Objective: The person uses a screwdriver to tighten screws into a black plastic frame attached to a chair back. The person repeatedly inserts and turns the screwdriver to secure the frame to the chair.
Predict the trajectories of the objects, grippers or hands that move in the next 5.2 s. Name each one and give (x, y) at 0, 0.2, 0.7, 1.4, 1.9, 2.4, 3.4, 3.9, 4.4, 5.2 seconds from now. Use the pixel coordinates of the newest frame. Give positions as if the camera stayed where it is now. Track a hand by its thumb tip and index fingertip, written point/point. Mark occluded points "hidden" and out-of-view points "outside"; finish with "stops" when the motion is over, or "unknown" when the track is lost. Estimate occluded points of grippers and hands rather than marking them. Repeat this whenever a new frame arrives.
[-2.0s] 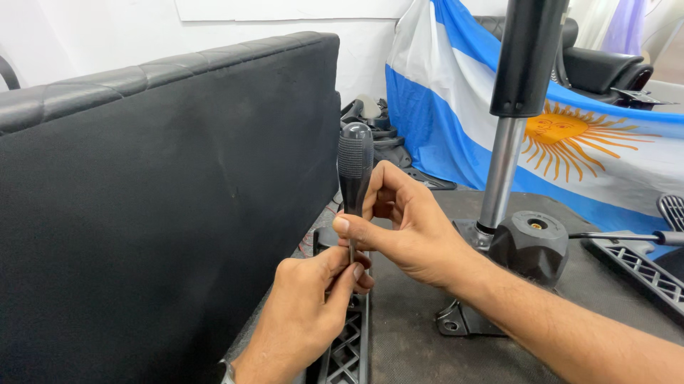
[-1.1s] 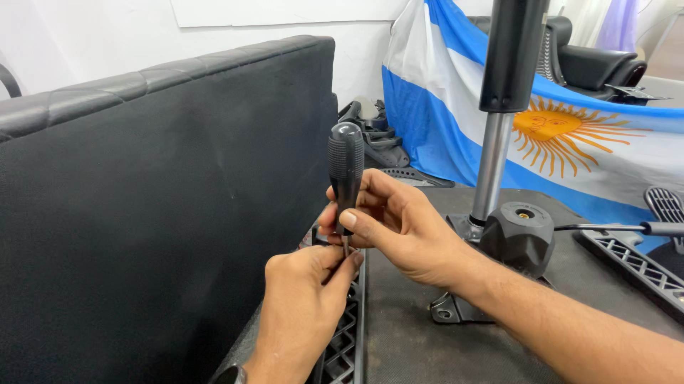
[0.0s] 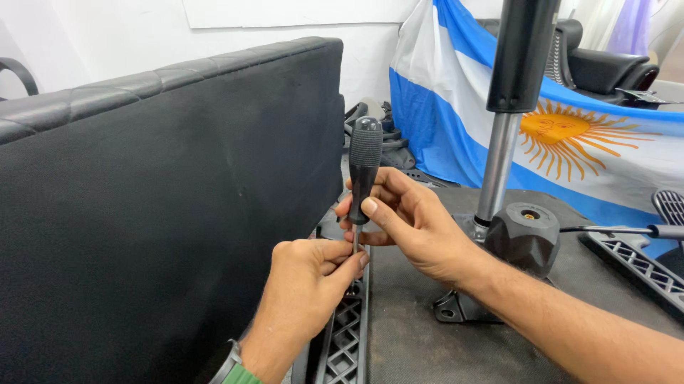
black-handled screwdriver: (361, 195) (356, 193) (355, 192) (357, 193) (393, 166) (429, 172) (442, 166) (668, 183) outside outside
left hand: (363, 257)/(361, 262) (363, 258)/(364, 266) (362, 259)/(366, 266) (360, 258)/(368, 259) (362, 278)/(338, 237) (371, 309)/(340, 301) (374, 286)/(335, 271) (532, 241)/(528, 234) outside outside
right hand: (364, 201)/(349, 187) (359, 206)/(350, 191) (356, 208)/(346, 197) (355, 217)/(347, 209) (387, 200)/(378, 175) (416, 198)/(410, 174) (419, 200)/(434, 159) (661, 202)/(654, 154) outside outside

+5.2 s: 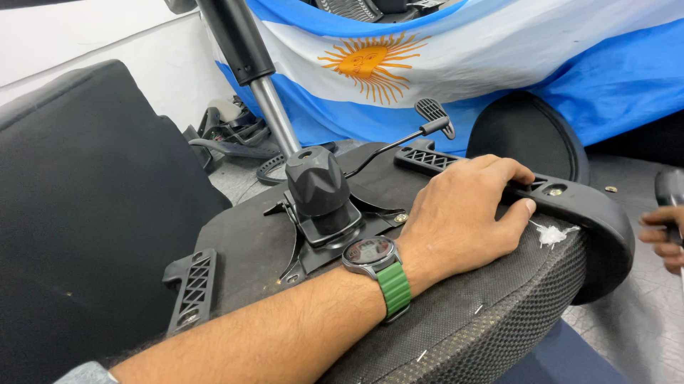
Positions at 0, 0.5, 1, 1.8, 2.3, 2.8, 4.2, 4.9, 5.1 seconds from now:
black-handled screwdriver: (672, 213) outside outside (295, 120) (128, 156) (158, 179) (157, 198) stops
silver bolt: hidden hidden (675, 220) (254, 124) (196, 173) (165, 199) (173, 225) (177, 223) (172, 226)
left hand: (530, 206)/(526, 184) (534, 212)/(530, 184) (488, 126)/(474, 125) (164, 169)/(165, 181) (213, 245)/(116, 254) (203, 243)/(125, 248) (203, 234)/(128, 254) (203, 235)/(135, 251) (205, 235)/(136, 251)

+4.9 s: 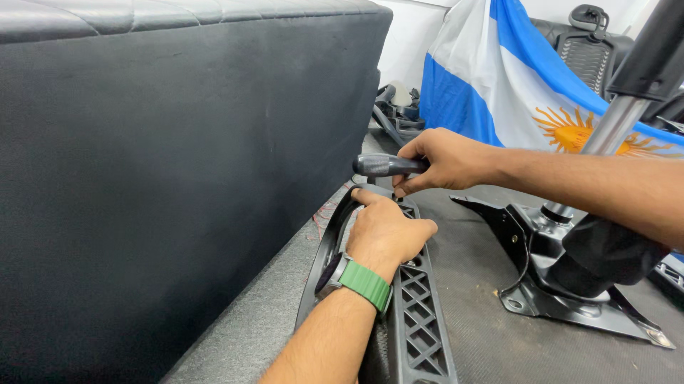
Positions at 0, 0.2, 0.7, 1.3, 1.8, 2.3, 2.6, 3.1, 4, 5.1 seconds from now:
black-handled screwdriver: (404, 165) (404, 167) (405, 166) (409, 166) (411, 165) (419, 161) (420, 161) (421, 150) (425, 150) (427, 151)
silver bolt: (399, 197) (397, 198) (399, 197) (402, 197) (403, 194) (403, 192) (408, 190) (405, 180) (403, 178) (412, 182)
left hand: (428, 231)/(345, 193) (428, 231)/(345, 193) (429, 232)/(345, 196) (425, 213)/(391, 187) (411, 193)/(391, 188) (385, 182)/(344, 182) (415, 208)/(413, 217) (407, 209)/(405, 208) (410, 211)/(404, 220) (434, 245)/(400, 251)
right hand: (403, 195)/(402, 188) (402, 200)/(400, 190) (406, 199)/(400, 189) (404, 199)/(403, 193) (403, 193)/(422, 199) (409, 185)/(422, 193) (414, 184)/(425, 193) (413, 174)/(412, 174) (413, 174)/(417, 179) (417, 176)/(423, 180)

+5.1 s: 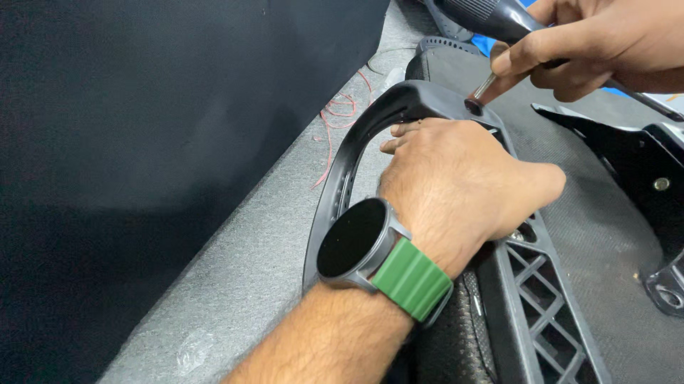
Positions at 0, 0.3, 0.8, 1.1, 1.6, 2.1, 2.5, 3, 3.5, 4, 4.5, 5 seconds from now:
black-handled screwdriver: (524, 30) (521, 39) (530, 36) (538, 34) (540, 27) (563, 49) (558, 62) (527, 52) (499, 63) (497, 62) (516, 12) outside
silver bolt: (485, 85) (482, 97) (487, 91) (493, 93) (491, 85) (492, 83) (487, 97) (468, 111) (464, 113) (469, 106) (465, 112) (464, 121)
left hand: (527, 185)/(460, 190) (545, 154)/(409, 140) (470, 119)/(444, 113) (492, 148)/(437, 129) (468, 102)/(397, 78) (446, 49)/(436, 85) (439, 54)/(431, 90) (437, 57)/(433, 87) (437, 72)/(430, 68) (456, 90)/(438, 78) (464, 100)/(460, 99) (469, 132)/(458, 119)
right hand: (497, 75)/(503, 83) (499, 87)/(513, 87) (507, 78)/(511, 86) (503, 80)/(512, 89) (515, 68)/(503, 75) (517, 64)/(513, 81) (521, 74)/(511, 83) (495, 101)/(498, 92) (475, 117)/(487, 106) (476, 110)/(475, 104) (520, 5)/(509, 18) outside

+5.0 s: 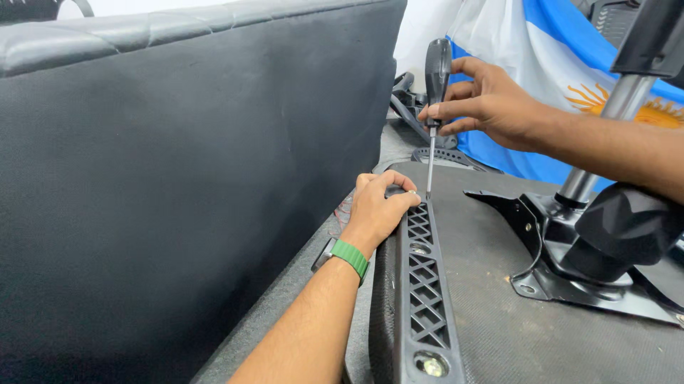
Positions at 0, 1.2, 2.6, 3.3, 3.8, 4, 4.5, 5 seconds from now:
left hand: (416, 201)/(410, 192) (412, 201)/(407, 197) (418, 178)/(411, 176) (419, 180)/(416, 177) (416, 176)/(421, 174) (418, 177)/(419, 173) stops
right hand: (434, 109)/(430, 80) (428, 106)/(439, 38) (421, 107)/(419, 88) (422, 110)/(420, 85) (434, 99)/(427, 68) (427, 106)/(432, 72) (440, 96)/(430, 73) (436, 96)/(434, 53)

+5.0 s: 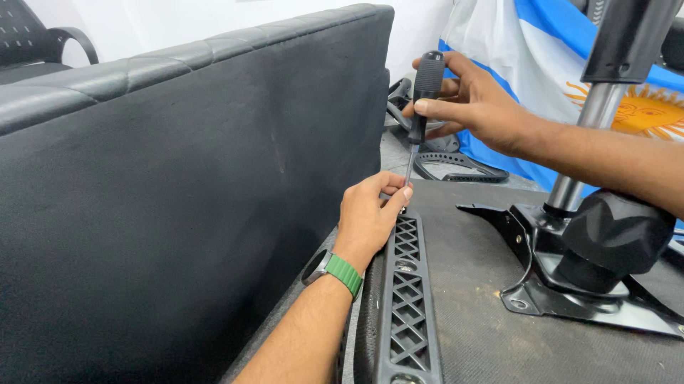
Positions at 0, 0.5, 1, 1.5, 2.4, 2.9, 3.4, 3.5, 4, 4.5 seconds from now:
left hand: (407, 188)/(406, 183) (405, 190)/(410, 189) (407, 188)/(411, 186) (406, 187)/(408, 185) (384, 194)/(393, 200) (381, 191)/(390, 204) (382, 196)/(390, 202) (382, 196)/(389, 202) (385, 199)/(391, 205) (391, 203)/(393, 206)
right hand: (418, 109)/(414, 65) (408, 118)/(418, 62) (415, 109)/(417, 58) (423, 99)/(416, 41) (426, 94)/(424, 50) (419, 100)/(420, 45) (428, 100)/(415, 41) (425, 103)/(418, 37) (423, 100)/(411, 48) (415, 106)/(404, 48)

